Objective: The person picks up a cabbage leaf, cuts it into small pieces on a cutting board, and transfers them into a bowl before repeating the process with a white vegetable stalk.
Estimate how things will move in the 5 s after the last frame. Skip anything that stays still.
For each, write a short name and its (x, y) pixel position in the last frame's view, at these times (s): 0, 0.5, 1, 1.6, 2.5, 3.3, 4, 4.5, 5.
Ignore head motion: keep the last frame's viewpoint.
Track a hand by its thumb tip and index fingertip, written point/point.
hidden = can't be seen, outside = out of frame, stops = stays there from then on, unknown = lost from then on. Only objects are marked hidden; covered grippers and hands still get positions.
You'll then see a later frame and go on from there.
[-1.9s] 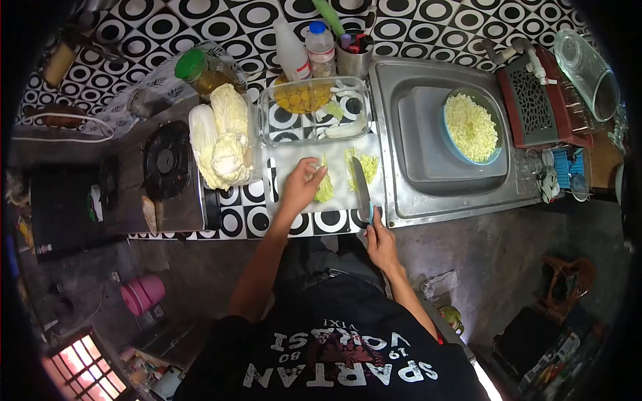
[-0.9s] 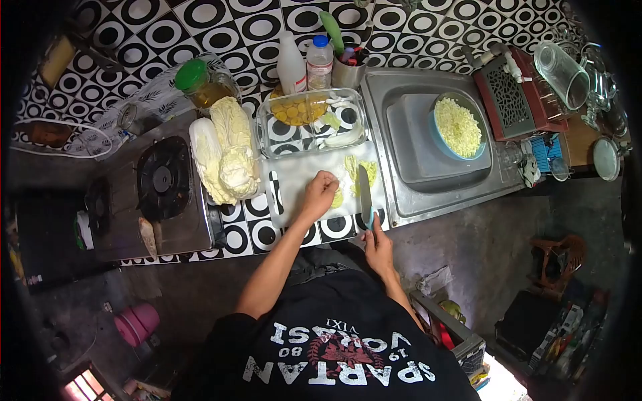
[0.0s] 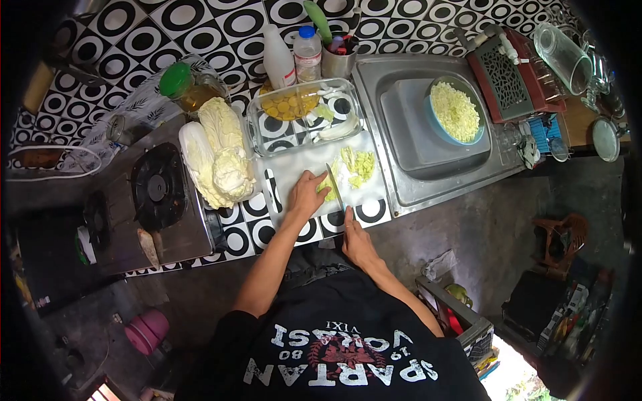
kitchen knife with blue handle: (337, 192) (337, 193) (338, 191) (342, 187) (350, 174) (335, 197) (330, 192) (342, 180) (321, 195)
left hand: (329, 190)/(326, 173) (329, 190)/(325, 175) (329, 190)/(323, 173) (334, 193)/(329, 175) (331, 193)/(328, 178) (316, 188)/(313, 181) (321, 191)/(319, 186) (319, 193)/(315, 184) (314, 194)/(313, 191)
right hand: (348, 236)/(351, 207) (347, 238)/(349, 207) (353, 233)/(354, 201) (359, 228)/(357, 200) (363, 213)/(362, 184) (350, 231)/(347, 203) (347, 234)/(343, 203) (351, 223)/(354, 193) (341, 237)/(336, 207)

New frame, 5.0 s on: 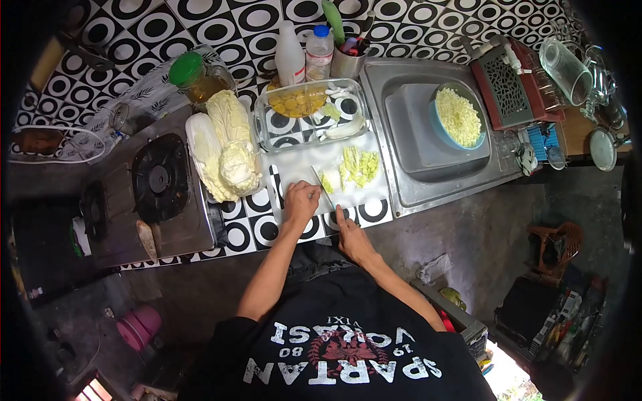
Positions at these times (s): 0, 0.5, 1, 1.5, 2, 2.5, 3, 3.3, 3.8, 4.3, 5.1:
kitchen knife with blue handle: (325, 192) (337, 199) (378, 189) (353, 198) (360, 144) (379, 172) (378, 169) (383, 173) (385, 179) (375, 191) (311, 202)
bunch of chopped cabbage pieces: (359, 166) (359, 166) (358, 165) (332, 167) (344, 109) (335, 117) stops
white vegetable stalk: (344, 129) (344, 129) (344, 129) (344, 129) hidden hidden hidden (341, 122) (342, 138) (325, 171) (277, 195)
left hand: (318, 191)/(318, 188) (320, 191)/(318, 186) (358, 177)/(340, 160) (345, 169)/(332, 162) (352, 119)/(341, 106) (332, 137)/(337, 130) (328, 130)/(335, 127) (330, 113)/(334, 114) (324, 133)/(328, 128) (322, 186)/(311, 171) (282, 209)/(275, 203)
right hand: (343, 236)/(340, 205) (353, 237)/(353, 209) (378, 221)/(385, 201) (360, 224)/(363, 201) (362, 177)/(370, 155) (384, 207)/(390, 188) (381, 206)/(386, 189) (385, 208)/(391, 191) (386, 215)/(392, 196) (380, 224)/(384, 211) (340, 228)/(340, 213)

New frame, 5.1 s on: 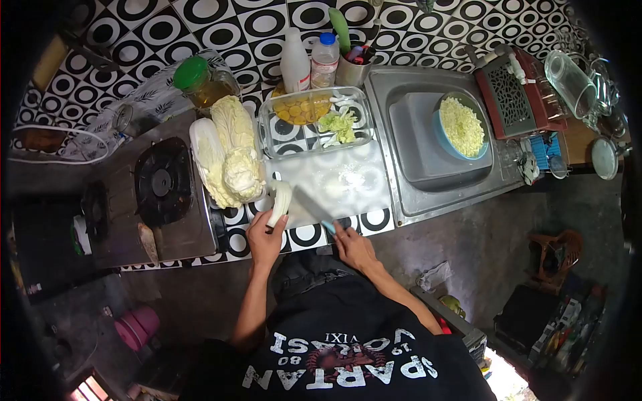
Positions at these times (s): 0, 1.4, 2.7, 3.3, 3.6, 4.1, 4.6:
kitchen knife with blue handle: (314, 210) (328, 210) (363, 183) (360, 186) (383, 189) (380, 193) (365, 194)
white vegetable stalk: (280, 203) (276, 204) (269, 203) (271, 201) (277, 199) (289, 200) (301, 201)
left hand: (285, 217)/(277, 211) (279, 219)/(272, 212) (269, 221)/(263, 212) (273, 218)/(265, 209) (280, 215)/(273, 207) (291, 215)/(284, 207) (302, 216)/(295, 208)
right hand: (342, 237)/(342, 221) (345, 246)/(344, 231) (362, 215)/(369, 200) (362, 223)/(370, 208) (380, 221)/(387, 206) (382, 226)/(389, 210) (363, 227)/(368, 209)

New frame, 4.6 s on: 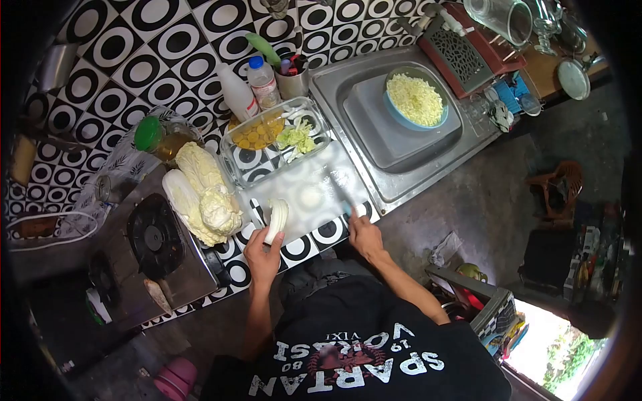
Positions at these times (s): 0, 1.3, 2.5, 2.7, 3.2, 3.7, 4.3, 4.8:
kitchen knife with blue handle: (340, 194) (370, 184) (344, 193) (344, 193) (346, 196) (338, 185) (330, 196) (322, 187)
white vegetable stalk: (277, 220) (326, 181) (328, 183) (327, 183) (327, 184) (324, 185) (319, 189) (317, 190)
left hand: (281, 234)/(273, 228) (318, 193)/(315, 184) (329, 191)/(329, 181) (328, 192)/(329, 182) (328, 191)/(328, 180) (320, 201)/(317, 190) (315, 202)/(312, 195) (313, 201)/(312, 195)
right hand: (347, 226)/(347, 208) (370, 217)/(373, 204) (364, 219)/(369, 219) (361, 218)/(366, 218) (361, 222)/(368, 222) (354, 207)/(361, 207) (348, 219)/(355, 220) (338, 210)/(345, 210)

